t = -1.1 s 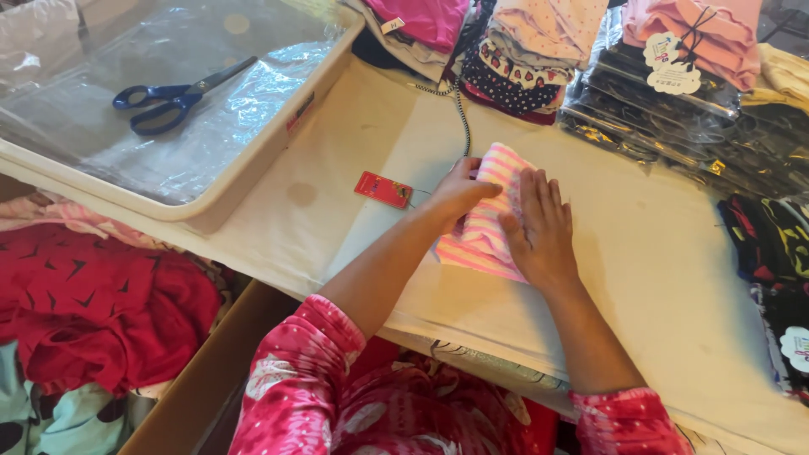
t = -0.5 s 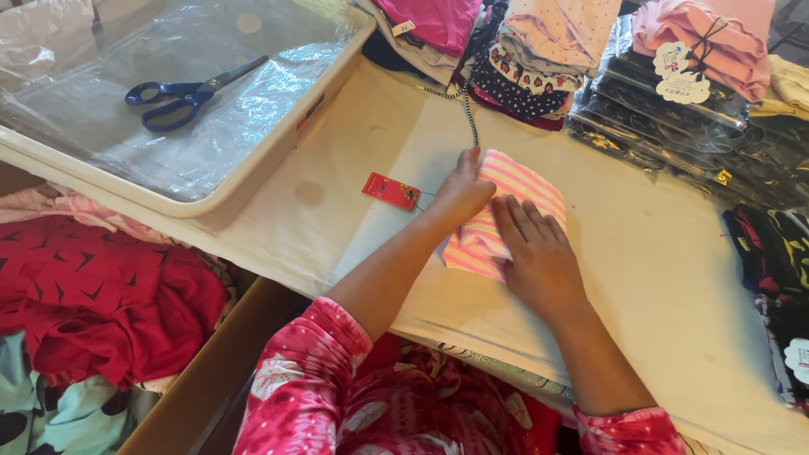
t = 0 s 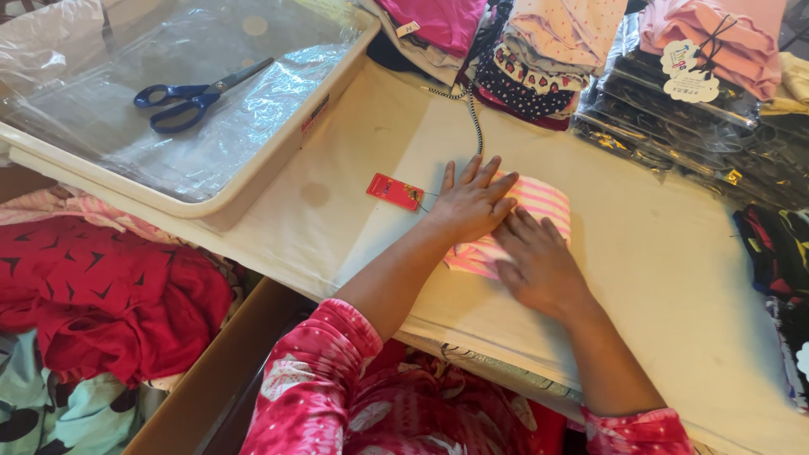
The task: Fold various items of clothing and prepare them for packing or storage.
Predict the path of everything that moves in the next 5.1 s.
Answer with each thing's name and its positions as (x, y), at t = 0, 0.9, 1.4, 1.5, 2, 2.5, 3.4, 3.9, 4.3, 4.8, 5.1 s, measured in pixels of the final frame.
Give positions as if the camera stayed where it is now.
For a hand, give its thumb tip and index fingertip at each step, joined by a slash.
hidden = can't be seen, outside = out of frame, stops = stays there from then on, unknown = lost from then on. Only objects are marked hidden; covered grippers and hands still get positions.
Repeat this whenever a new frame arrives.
pink and white striped garment with red tag: (512, 227) (513, 232) (521, 230) (523, 226) (529, 215) (545, 197) (506, 215) (501, 211) (496, 210) (498, 216) (496, 221)
left hand: (512, 202)/(514, 171) (520, 217)/(513, 172) (536, 227)/(535, 178) (549, 253)/(554, 193) (539, 254)/(551, 194) (513, 172)/(529, 171) (513, 195)/(505, 140) (533, 208)/(545, 185) (540, 196)/(552, 176) (535, 282)/(541, 238) (513, 197)/(498, 187)
right hand: (498, 264)/(495, 221) (560, 215)/(576, 222) (555, 221)/(564, 218) (557, 221)/(561, 215) (586, 204)/(569, 200) (602, 208)/(569, 192) (567, 211)/(555, 214) (558, 210)/(555, 206) (549, 203)/(547, 199) (574, 189)/(560, 205) (534, 205)/(554, 194)

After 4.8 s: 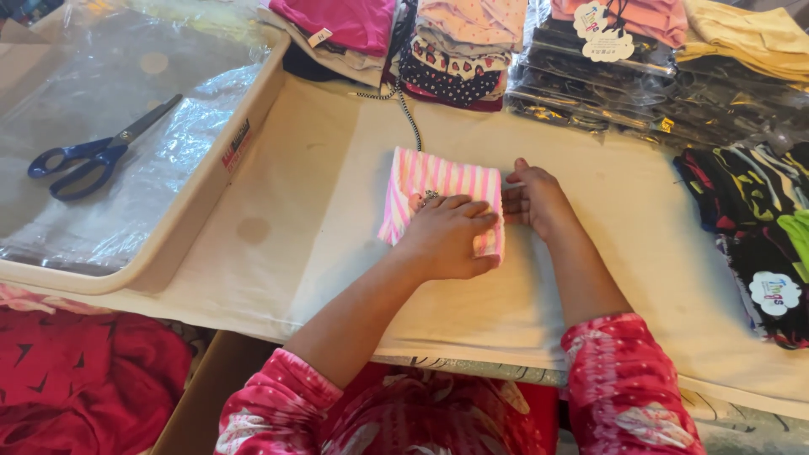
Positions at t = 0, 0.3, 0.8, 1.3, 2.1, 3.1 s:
pink and white striped garment with red tag: (446, 205) (447, 210) (437, 203) (451, 185) (510, 164) (655, 173)
left hand: (493, 264)/(492, 219) (455, 183)/(440, 175) (410, 178)/(380, 179) (425, 158)/(427, 165) (420, 162)/(417, 162) (421, 165)/(421, 164)
right hand: (518, 162)/(509, 179) (482, 186)/(501, 171) (472, 184)/(492, 198) (492, 163)/(478, 168) (547, 160)/(535, 156) (662, 185)/(657, 168)

